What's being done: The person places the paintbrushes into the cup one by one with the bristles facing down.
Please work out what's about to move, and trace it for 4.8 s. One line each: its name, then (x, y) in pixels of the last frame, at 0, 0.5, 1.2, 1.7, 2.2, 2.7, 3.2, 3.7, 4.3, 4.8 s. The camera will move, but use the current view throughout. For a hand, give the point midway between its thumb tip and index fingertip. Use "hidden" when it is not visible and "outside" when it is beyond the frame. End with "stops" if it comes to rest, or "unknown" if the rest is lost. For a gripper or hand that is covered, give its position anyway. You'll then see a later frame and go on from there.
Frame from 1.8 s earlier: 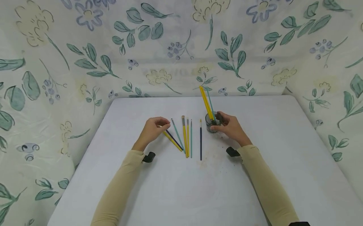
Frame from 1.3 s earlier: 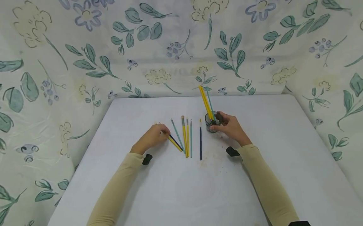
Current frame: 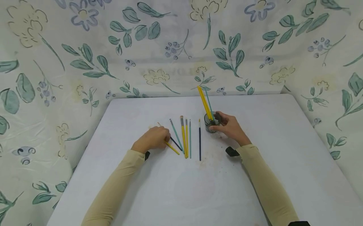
slim yellow paintbrush: (167, 144) (166, 145) (167, 137) (170, 128) (170, 120) (172, 112) (172, 105) (176, 101) (182, 100) (191, 103)
left hand: (158, 143) (157, 145) (159, 138) (160, 130) (161, 121) (162, 112) (164, 106) (168, 102) (174, 101) (182, 103)

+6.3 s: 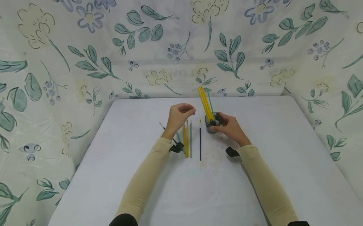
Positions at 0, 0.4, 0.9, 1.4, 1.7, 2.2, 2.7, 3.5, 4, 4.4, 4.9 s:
dark blue paintbrush: (173, 139) (173, 139) (173, 139) (173, 139) (173, 139) (171, 138) (171, 140) (171, 143) (170, 143) (172, 137) (176, 124)
left hand: (185, 109) (174, 109) (166, 116) (162, 126) (162, 130) (161, 136) (162, 139) (161, 143) (161, 144) (163, 138) (167, 126)

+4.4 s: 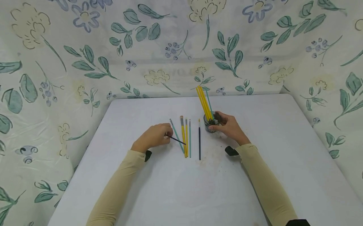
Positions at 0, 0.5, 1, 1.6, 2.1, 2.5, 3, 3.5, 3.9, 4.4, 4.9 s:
dark blue paintbrush: (171, 137) (175, 124) (179, 110) (179, 100) (189, 103) (195, 105) (199, 109) (201, 111) (204, 110) stops
left hand: (162, 138) (166, 125) (170, 112) (172, 102) (181, 103) (186, 105) (189, 109) (192, 111) (189, 111) (174, 115) (170, 128)

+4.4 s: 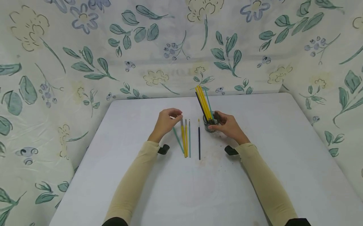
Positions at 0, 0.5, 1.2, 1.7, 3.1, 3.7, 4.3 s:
teal paintbrush: (177, 136) (177, 136) (174, 141) (173, 143) (177, 119) (184, 108) (188, 103)
left hand: (173, 115) (169, 129) (166, 139) (164, 142) (171, 121) (175, 109) (179, 102)

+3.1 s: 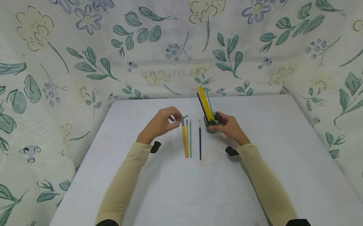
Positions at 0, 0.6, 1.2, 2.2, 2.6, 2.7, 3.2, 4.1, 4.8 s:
teal paintbrush: (179, 119) (186, 108) (189, 103) (199, 109) (201, 112) stops
left hand: (172, 121) (177, 109) (180, 103) (190, 108) (191, 110) (189, 109) (180, 112) (176, 129) (176, 132)

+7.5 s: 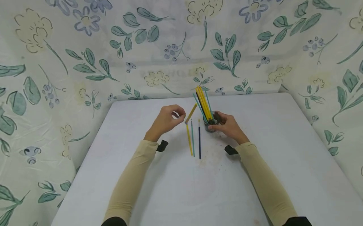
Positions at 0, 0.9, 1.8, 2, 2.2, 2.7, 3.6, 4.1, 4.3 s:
thick yellow flat paintbrush: (191, 114) (211, 141) (191, 110) (190, 103) (192, 101) (199, 104) (202, 110) stops
left hand: (177, 117) (203, 143) (184, 114) (183, 106) (185, 103) (192, 105) (191, 108) (186, 109) (186, 111)

